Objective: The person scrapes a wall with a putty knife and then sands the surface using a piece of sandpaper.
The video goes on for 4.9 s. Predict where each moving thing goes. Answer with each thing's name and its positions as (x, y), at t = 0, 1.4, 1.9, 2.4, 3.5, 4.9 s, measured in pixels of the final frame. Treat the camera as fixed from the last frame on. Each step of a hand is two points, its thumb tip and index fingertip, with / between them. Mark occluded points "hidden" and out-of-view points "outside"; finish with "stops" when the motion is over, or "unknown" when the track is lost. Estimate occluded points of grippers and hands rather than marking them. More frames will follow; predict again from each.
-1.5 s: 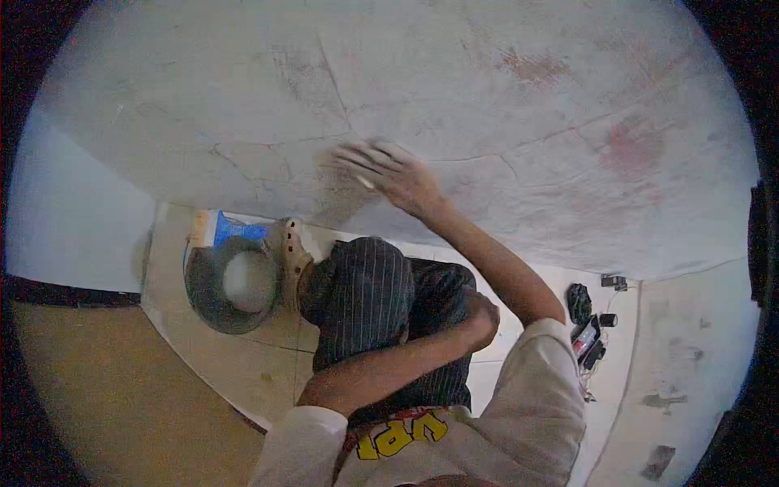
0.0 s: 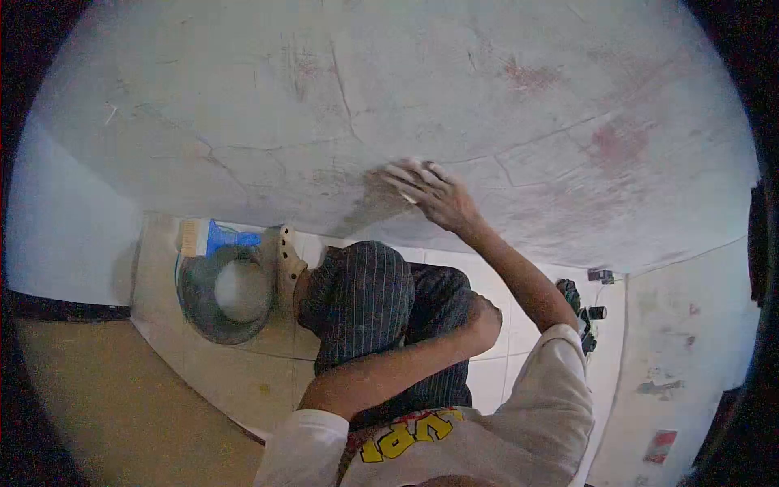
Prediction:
reddish-brown folded sandpaper: (409, 190) (404, 191) (376, 186) (445, 207) (469, 219) (524, 262)
left hand: (493, 319)/(489, 307) (480, 327)/(480, 313) (487, 319)/(475, 312) (479, 330)/(484, 314) (478, 328)/(485, 313) (494, 315)/(502, 292)
right hand: (414, 195)/(386, 173) (407, 192)/(378, 171) (385, 186)/(351, 163) (448, 208)/(426, 190) (474, 220)/(449, 211) (549, 255)/(534, 252)

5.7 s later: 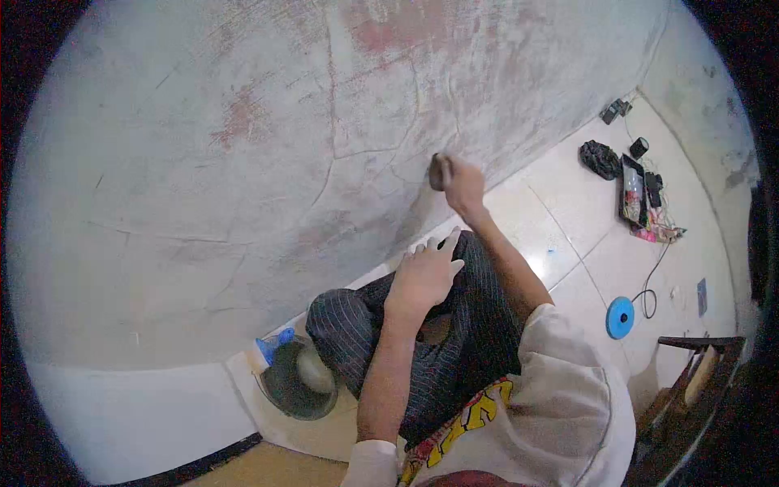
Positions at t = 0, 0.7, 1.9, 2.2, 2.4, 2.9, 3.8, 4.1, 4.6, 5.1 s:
reddish-brown folded sandpaper: (439, 172) (430, 174) (496, 205) (505, 212) (511, 197) (411, 160) (543, 179) (479, 132) (387, 184) (379, 192)
left hand: (460, 261)/(453, 229) (453, 263)/(446, 231) (411, 211)/(402, 197) (399, 212)/(389, 201) (391, 204)/(385, 190) (389, 189)/(382, 172) (366, 201)/(367, 188) (381, 198)/(386, 194) (349, 209)/(357, 199) (354, 211)/(360, 198)
right hand: (440, 156)/(441, 155) (428, 167)/(433, 165) (517, 184)/(505, 184) (516, 193)/(512, 193) (524, 170)/(523, 172) (417, 134)/(420, 133) (563, 140)/(546, 136) (491, 99)/(483, 104) (403, 157)/(396, 166) (385, 163)/(389, 172)

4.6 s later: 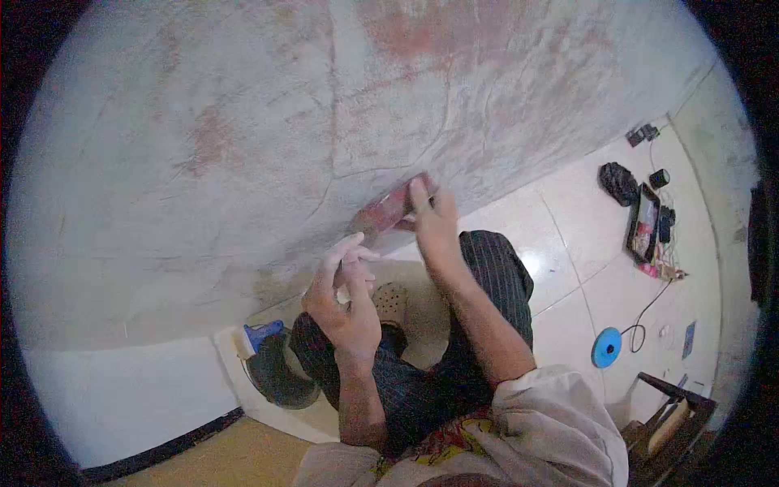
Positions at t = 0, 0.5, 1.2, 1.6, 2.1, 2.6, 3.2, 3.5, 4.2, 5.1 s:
reddish-brown folded sandpaper: (394, 205) (384, 211) (414, 198) (424, 193) (394, 210) (412, 194) (425, 188) (417, 196) stops
left hand: (347, 248)/(357, 234) (352, 254)/(361, 236) (359, 264)/(362, 250) (380, 254)/(386, 240) (385, 262)/(382, 243) (384, 259)/(375, 237) (388, 267)/(376, 257) (416, 309)/(402, 294) (414, 305)/(406, 287) (417, 301)/(407, 283)
right hand: (417, 177)/(407, 182) (395, 181)/(398, 187) (423, 174)/(421, 176) (438, 166)/(435, 166) (410, 178)/(410, 180) (438, 162)/(429, 165) (437, 166)/(425, 168) (443, 167)/(434, 168) stops

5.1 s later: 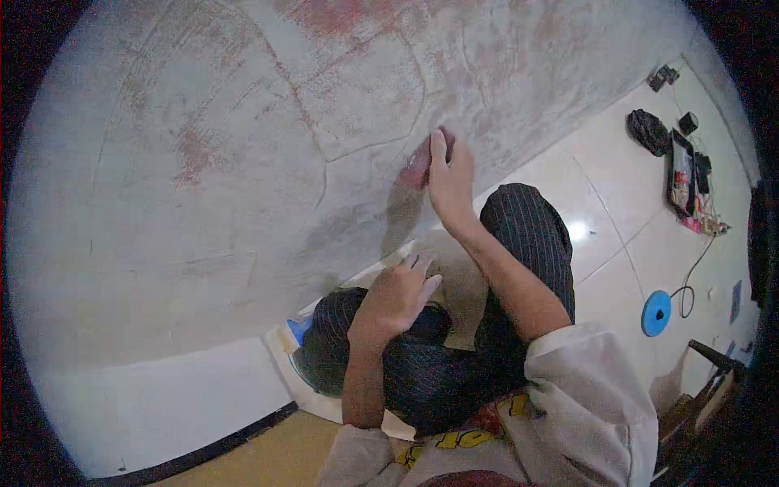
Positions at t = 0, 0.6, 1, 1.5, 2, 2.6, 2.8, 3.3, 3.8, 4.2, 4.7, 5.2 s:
reddish-brown folded sandpaper: (422, 162) (425, 157) (413, 176) (426, 157) (408, 186) (414, 172) (425, 160) (420, 183) (425, 165) (415, 187) (425, 164) (450, 138)
left hand: (436, 276)/(426, 259) (428, 282)/(421, 259) (431, 282)/(425, 257) (426, 281)/(416, 264) (430, 280)/(423, 257) (425, 284)/(418, 258) (422, 284)/(413, 261) (428, 281)/(420, 256) (427, 283)/(418, 254) stops
right hand: (439, 133)/(436, 140) (441, 126)/(441, 125) (415, 148)/(419, 158) (429, 133)/(433, 139) (410, 153)/(415, 153) (422, 138)/(424, 140) (432, 131)/(432, 131) (435, 134)/(435, 139) (421, 144)/(423, 146) (417, 146)/(424, 144) (421, 137)/(425, 142) (450, 117)/(449, 122)

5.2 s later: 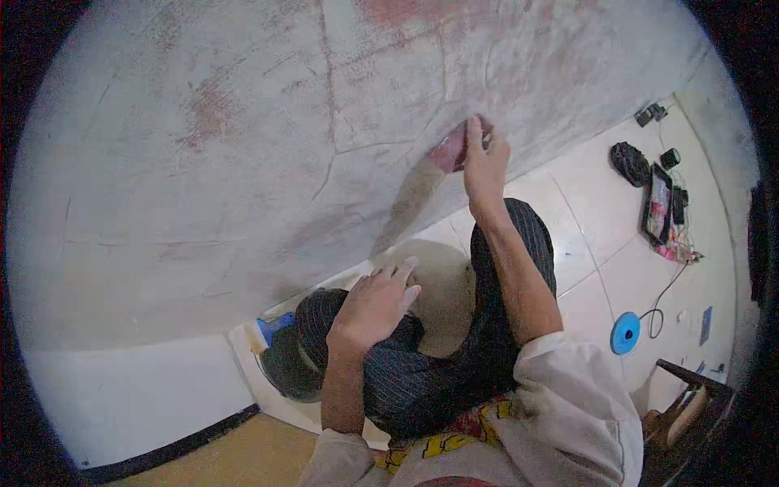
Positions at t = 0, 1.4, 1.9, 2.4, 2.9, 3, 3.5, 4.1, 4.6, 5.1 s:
reddish-brown folded sandpaper: (454, 147) (365, 213) (361, 232) (367, 237) (365, 239) (368, 239) (377, 235) stops
left hand: (413, 289)/(404, 262) (356, 225)/(327, 204) (351, 233)/(321, 211) (342, 233)/(327, 214) (341, 233)/(323, 214) (345, 234)/(327, 213) (352, 233)/(338, 217) (362, 233)/(355, 216) (361, 236)/(353, 218) (356, 236)/(348, 215)
right hand: (459, 127)/(454, 132) (384, 200)/(390, 187) (371, 230)/(365, 204) (372, 235)/(373, 213) (362, 230)/(354, 228) (361, 230)/(350, 231) (372, 227)/(365, 231) (375, 225)/(370, 221) stops

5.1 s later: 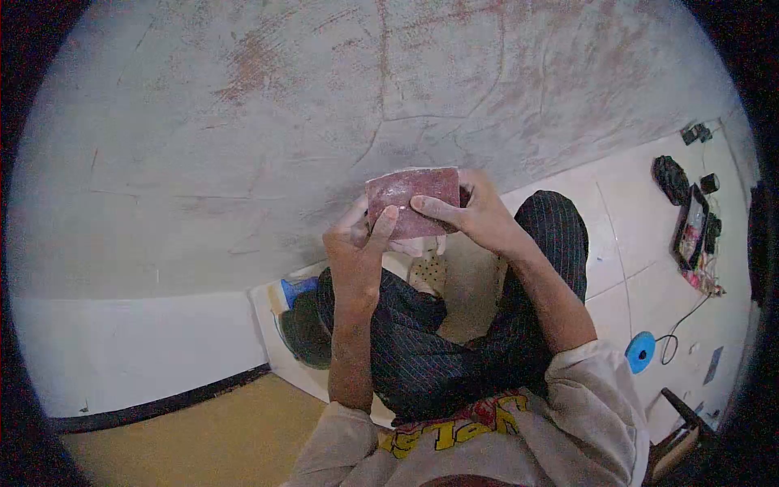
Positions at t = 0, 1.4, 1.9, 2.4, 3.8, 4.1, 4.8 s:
reddish-brown folded sandpaper: (414, 203) (505, 141) (447, 153) (480, 138) (473, 145) (464, 148) (487, 140)
left hand: (396, 206)/(390, 184) (393, 200)/(378, 177) (414, 203)/(408, 182) (401, 206)/(397, 187) stops
right hand: (416, 200)/(412, 195) (507, 133)/(509, 127) (449, 144)/(451, 137) (479, 123)/(478, 123) (478, 123)/(474, 124) (477, 124)/(475, 125) (489, 115)/(482, 121)

